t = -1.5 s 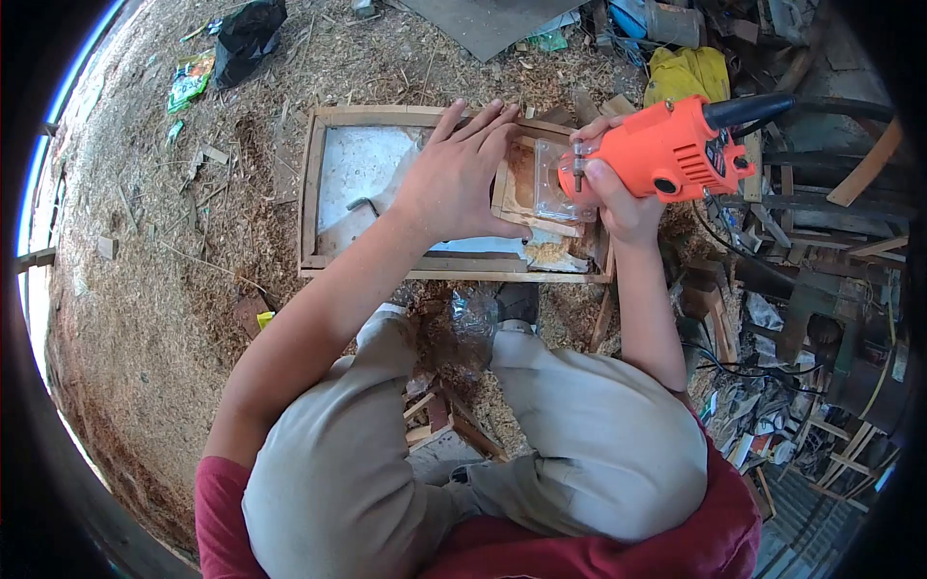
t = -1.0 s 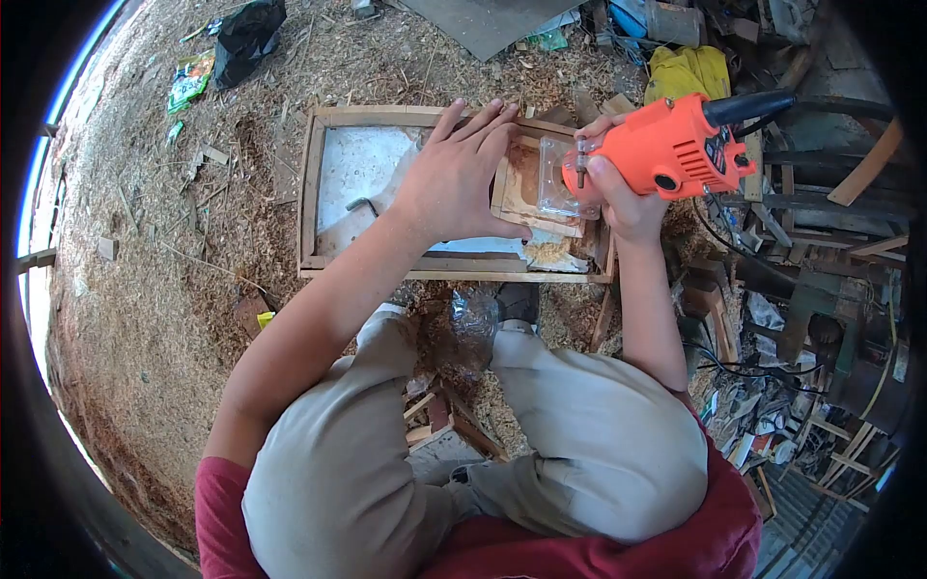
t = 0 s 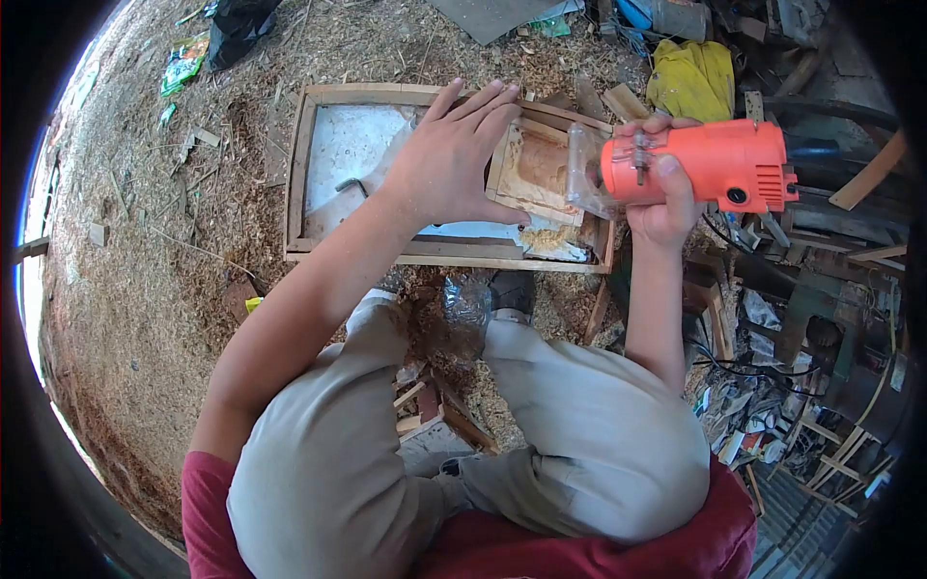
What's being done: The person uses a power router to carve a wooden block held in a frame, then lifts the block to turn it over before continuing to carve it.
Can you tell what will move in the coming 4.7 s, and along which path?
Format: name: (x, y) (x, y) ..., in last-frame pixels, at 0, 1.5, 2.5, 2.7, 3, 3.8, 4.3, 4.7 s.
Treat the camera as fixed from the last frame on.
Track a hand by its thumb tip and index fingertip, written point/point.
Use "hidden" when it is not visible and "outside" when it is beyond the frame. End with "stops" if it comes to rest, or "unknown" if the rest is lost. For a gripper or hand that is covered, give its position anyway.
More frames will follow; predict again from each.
orange power router: (691, 165) (656, 156) (654, 144) (658, 146) (655, 150) (652, 145) (662, 146) (653, 150)
right hand: (660, 161)/(677, 119) (590, 164)/(618, 110) (592, 152)/(613, 108) (597, 151)/(617, 110) (588, 158)/(610, 113) (587, 152)/(605, 111) (598, 149)/(622, 109) (589, 158)/(609, 112)

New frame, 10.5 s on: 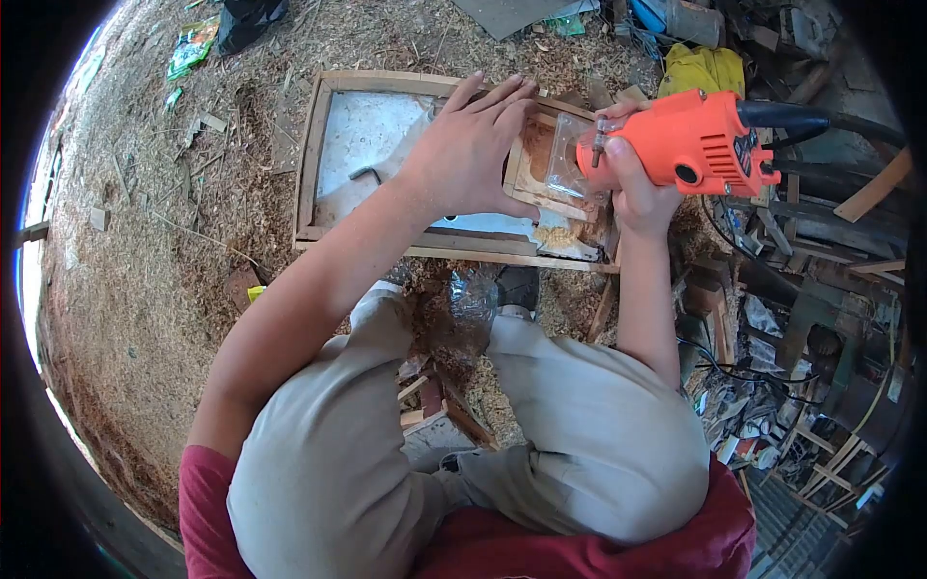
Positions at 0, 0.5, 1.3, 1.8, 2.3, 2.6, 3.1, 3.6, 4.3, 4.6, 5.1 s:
right hand: (609, 139)/(628, 113) (615, 137)/(636, 112) (606, 149)/(623, 121) (604, 142)/(625, 113) (605, 134)/(629, 108) (609, 132)/(634, 107) (615, 149)/(636, 120) (606, 160)/(629, 124) stops

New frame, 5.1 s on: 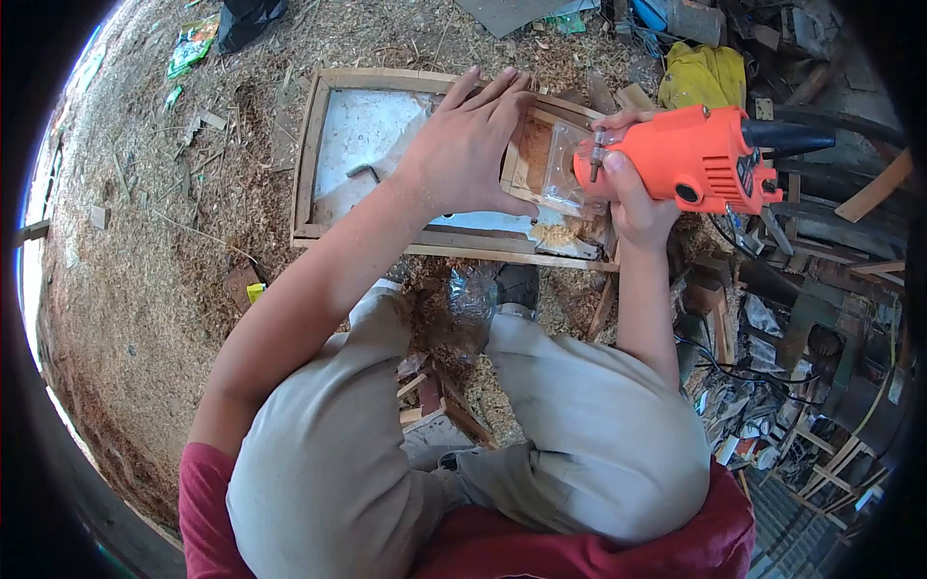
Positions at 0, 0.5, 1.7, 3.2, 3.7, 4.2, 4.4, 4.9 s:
orange power router: (672, 158) (670, 155) (672, 167) (670, 162) (675, 163) (693, 169) (729, 171) (689, 163)
right hand: (606, 155)/(637, 115) (605, 153)/(631, 116) (606, 164)/(646, 117) (604, 160)/(634, 121) (609, 161)/(641, 114) (657, 158)/(687, 119) (712, 157)/(726, 127) (649, 161)/(671, 118)

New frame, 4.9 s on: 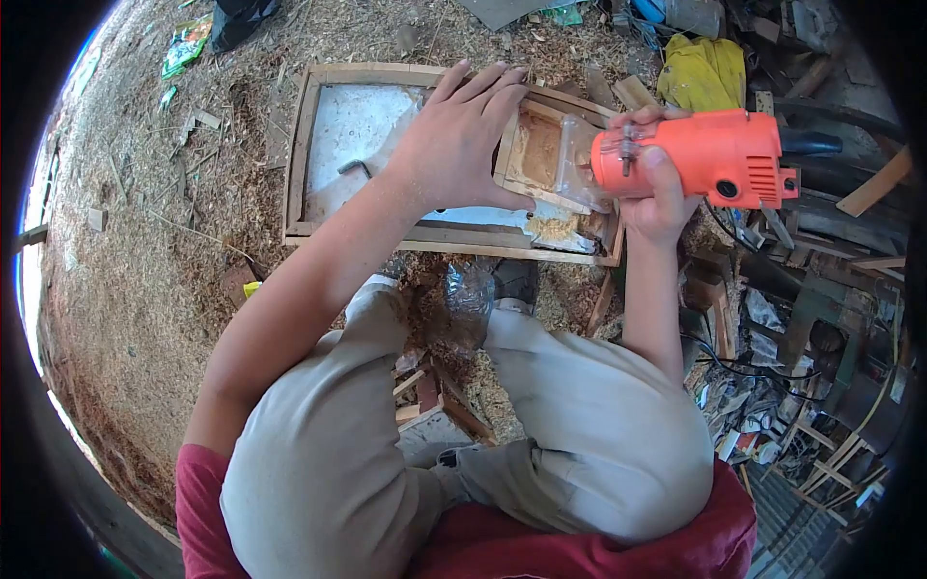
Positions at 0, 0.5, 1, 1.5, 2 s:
orange power router: (688, 155) (676, 146) (673, 140) (668, 134) (664, 134)
right hand: (647, 152)/(670, 109) (631, 142)/(657, 103) (625, 134)/(652, 98) (616, 129)/(642, 91) (607, 129)/(625, 94)

